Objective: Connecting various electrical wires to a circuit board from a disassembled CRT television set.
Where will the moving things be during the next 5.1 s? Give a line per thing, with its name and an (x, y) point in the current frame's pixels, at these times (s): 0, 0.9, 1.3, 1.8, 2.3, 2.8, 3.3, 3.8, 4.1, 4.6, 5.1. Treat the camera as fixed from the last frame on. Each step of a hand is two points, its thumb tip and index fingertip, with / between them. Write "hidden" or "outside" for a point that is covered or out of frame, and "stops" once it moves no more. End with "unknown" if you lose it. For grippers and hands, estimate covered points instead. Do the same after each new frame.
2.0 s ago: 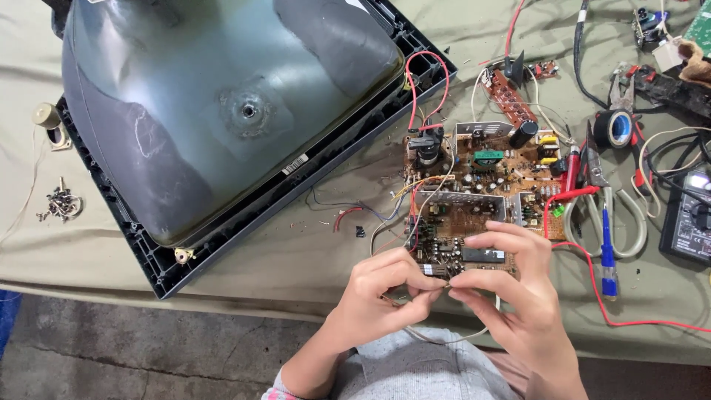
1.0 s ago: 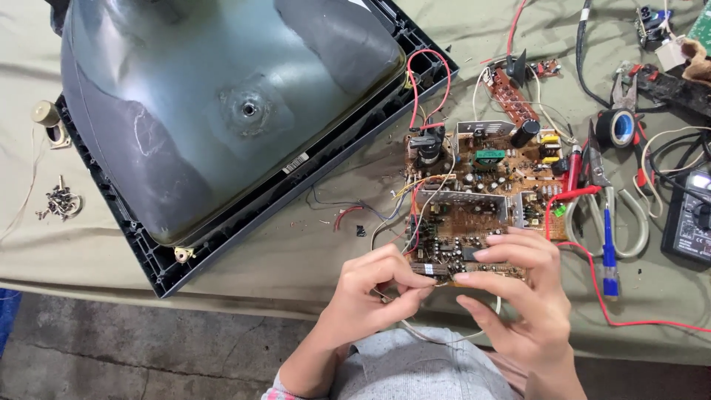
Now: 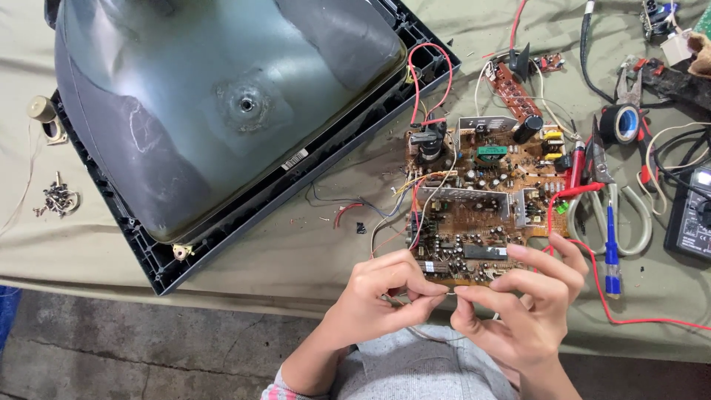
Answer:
left hand: (440, 296)/(441, 291) (443, 309)/(457, 301) (442, 300)/(452, 291) (434, 304)/(446, 296) (435, 307)/(448, 299) (436, 310)/(445, 301) (432, 293)/(437, 285) (438, 291)/(439, 284) (435, 289)/(436, 283) (437, 288)/(438, 285) (427, 285)/(426, 281)
right hand: (459, 292)/(458, 291) (472, 306)/(472, 309) (470, 290)/(473, 295) (471, 304)/(465, 308) (463, 310)/(469, 311) (463, 312)/(468, 317) (453, 293)/(455, 287) (457, 286)/(462, 291) (456, 288)/(458, 292) (460, 288)/(464, 291) (492, 275)/(494, 275)

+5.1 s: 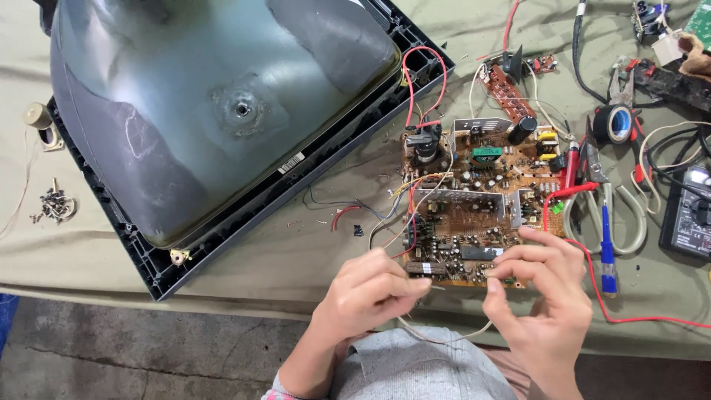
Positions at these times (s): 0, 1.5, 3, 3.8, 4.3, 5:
long white wire: (409, 328) (430, 319) stops
thin orange wire: (412, 198) (378, 290) (386, 272) (426, 287) (417, 283) (410, 286)
left hand: (423, 287)/(421, 284) (360, 269)/(358, 267) (444, 301)/(448, 301) (431, 283)/(426, 280) (426, 293)/(444, 285) (442, 307)/(456, 294)
right hand: (487, 276)/(489, 277) (401, 301)/(403, 298) (478, 307)/(468, 316) (459, 288)/(458, 294) (466, 306)/(458, 311) (468, 309)/(469, 311)

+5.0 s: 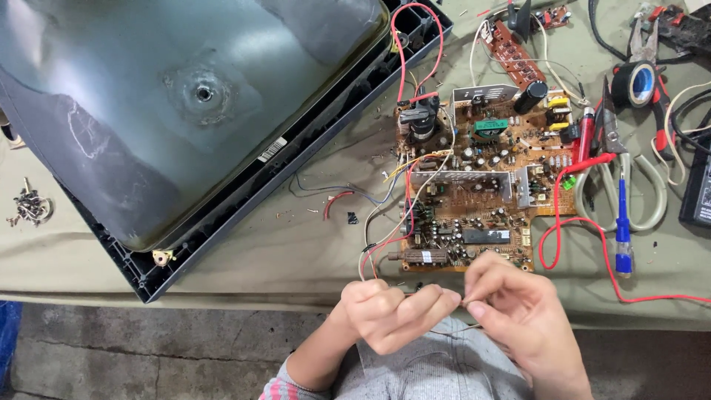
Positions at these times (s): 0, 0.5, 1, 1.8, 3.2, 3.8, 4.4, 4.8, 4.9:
thin orange wire: (402, 289) (433, 290) (391, 285) (390, 284) (419, 289) (438, 304) (433, 291) (434, 301) (438, 308)
left hand: (439, 313)/(454, 297) (440, 282)/(440, 287) (430, 314)/(446, 294) (441, 292)/(459, 302) (433, 302)/(449, 286) (442, 299)/(439, 289) (411, 280)/(436, 291) (404, 273)/(435, 294) (410, 281)/(439, 292)
right hand: (467, 310)/(469, 311) (458, 300)/(458, 299) (470, 305)/(457, 303) (469, 312)/(465, 319) (469, 293)/(466, 297) (455, 303)/(459, 299) (455, 300)/(457, 300) (465, 299)/(455, 306) (467, 308)/(453, 314)

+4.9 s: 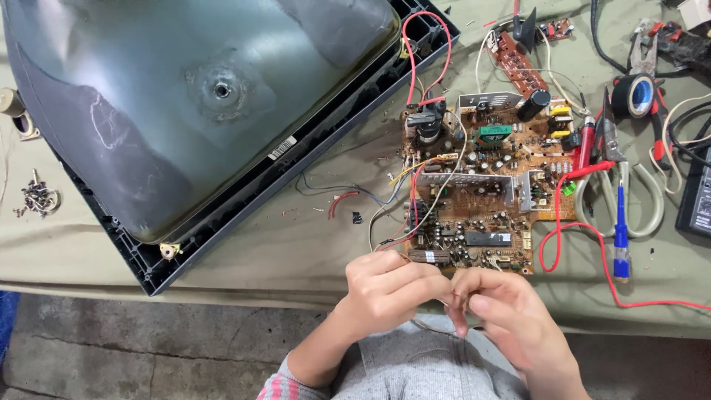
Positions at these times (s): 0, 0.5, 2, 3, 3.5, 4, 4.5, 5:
thin orange wire: (444, 300) (415, 266) (410, 265) (457, 297) (454, 301) (440, 292) (447, 307) (450, 295)
left hand: (419, 273)/(446, 285) (446, 295)/(450, 290) (441, 294)/(449, 290) (438, 285)/(446, 292) (423, 274)/(444, 294) (417, 265)/(439, 280) (427, 286)/(447, 288) (437, 281)/(440, 287)
right hand: (472, 301)/(458, 308) (469, 303)/(471, 312) (470, 305)/(465, 314) (465, 301)/(479, 308) (457, 309)/(469, 313) (462, 299)/(453, 308) (460, 314)/(452, 322) (457, 299)/(465, 308)

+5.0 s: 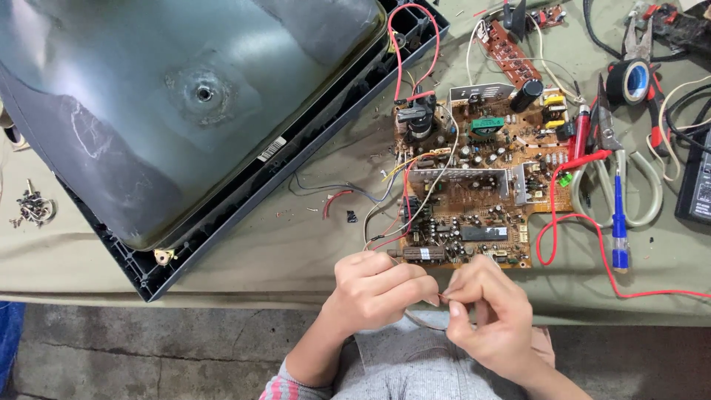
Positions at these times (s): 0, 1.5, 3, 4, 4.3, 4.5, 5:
thin orange wire: (441, 297) (432, 308) (413, 283) (439, 285) (441, 279) (437, 281) (401, 187)
left hand: (424, 284)/(430, 289) (410, 286)/(427, 290) (374, 255)/(403, 278) (433, 277)/(434, 285) (434, 275)/(436, 272) (435, 283)/(437, 273) (412, 255)/(417, 255)
right hand: (448, 300)/(457, 308) (448, 311)/(441, 322) (472, 279)/(470, 282) (457, 288)/(460, 285) (467, 282)/(475, 280) (472, 279)/(472, 280) (456, 290)/(445, 283)

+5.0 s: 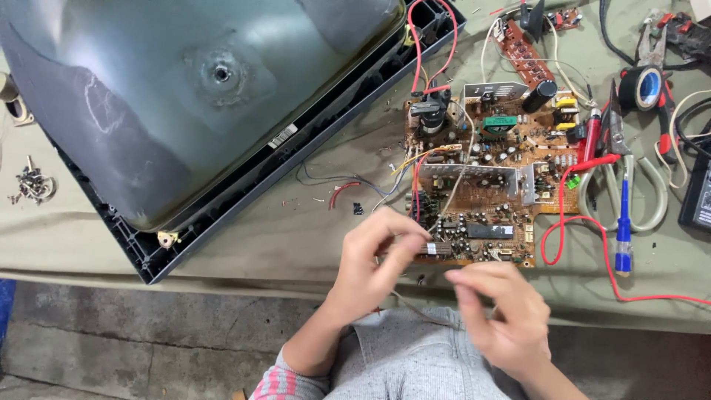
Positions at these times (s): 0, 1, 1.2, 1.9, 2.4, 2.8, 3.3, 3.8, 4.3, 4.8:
thin red wire: (420, 228) (407, 265) (424, 251) (402, 236) (403, 236) (406, 236) (415, 245) (404, 235) (400, 231) (392, 230)
left hand: (428, 244)/(432, 244) (435, 296)/(444, 301) (460, 300)/(463, 294) (441, 293)/(459, 284) (439, 296)/(462, 291) (451, 295)/(466, 284) (465, 308)/(476, 305) (443, 290)/(443, 279) (437, 293)/(459, 284) (452, 274)/(457, 268)
right hand: (468, 281)/(458, 274) (470, 308)/(466, 304) (488, 297)/(487, 293) (481, 297)/(473, 294) (474, 303)/(477, 300) (478, 295)/(485, 295) (491, 314)/(495, 323) (528, 332)/(526, 330) (471, 309)/(466, 291) (472, 278)/(480, 278)

